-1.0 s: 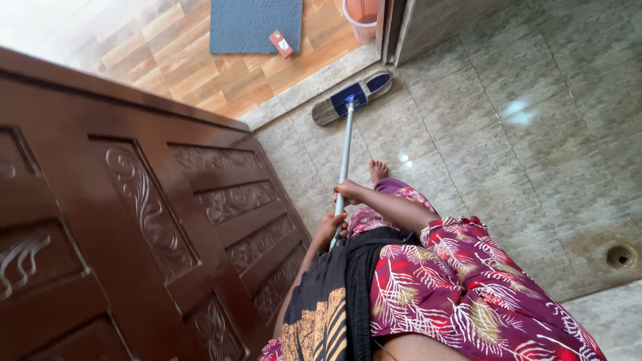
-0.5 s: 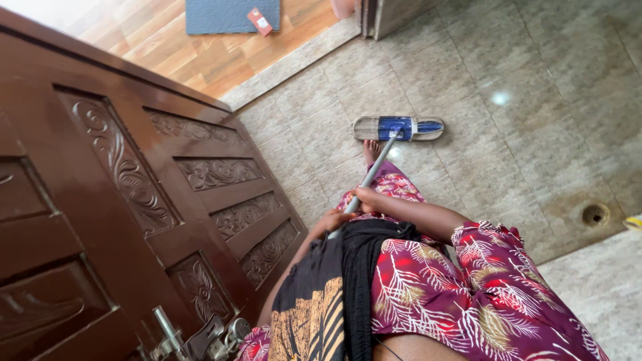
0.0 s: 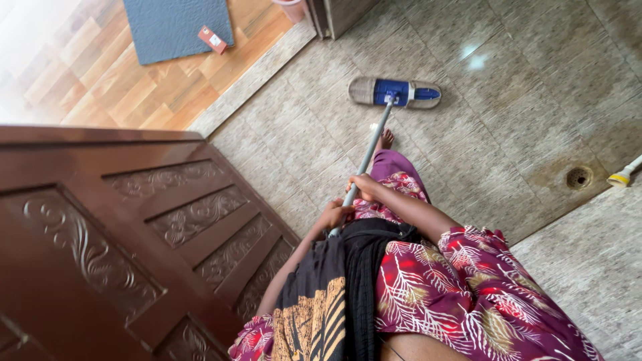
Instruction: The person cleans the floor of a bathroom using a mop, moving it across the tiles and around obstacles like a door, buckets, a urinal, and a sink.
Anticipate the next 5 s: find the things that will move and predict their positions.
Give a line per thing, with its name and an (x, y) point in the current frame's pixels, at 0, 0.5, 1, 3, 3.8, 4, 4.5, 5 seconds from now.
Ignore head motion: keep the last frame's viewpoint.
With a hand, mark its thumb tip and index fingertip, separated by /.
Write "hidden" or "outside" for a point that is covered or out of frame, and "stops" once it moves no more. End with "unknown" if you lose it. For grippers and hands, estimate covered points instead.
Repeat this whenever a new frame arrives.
blue flat mop with grey handle: (387, 110) (429, 25) (424, 27) outside outside outside outside outside
left hand: (353, 208)/(353, 213) (388, 131)/(385, 136) (361, 130)/(359, 134) (382, 30)/(377, 38) (379, 13)/(371, 22) outside/(402, 6) outside outside
right hand: (345, 178)/(345, 182) (377, 100)/(380, 104) (354, 102)/(353, 107) (380, 16)/(375, 20) outside outside outside outside

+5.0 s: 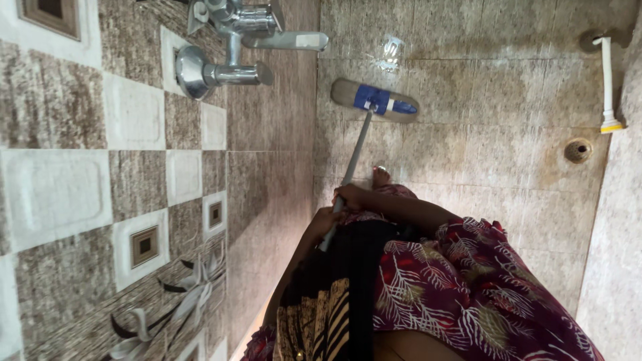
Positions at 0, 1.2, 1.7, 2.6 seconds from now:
blue flat mop with grey handle: (367, 119) (411, 13) (419, 10) outside
left hand: (345, 212)/(345, 217) (384, 120)/(380, 117) (380, 123)/(377, 118) (405, 68)/(408, 67)
right hand: (332, 202)/(330, 203) (371, 94)/(371, 99) (370, 99)/(369, 103) (392, 40)/(392, 45)

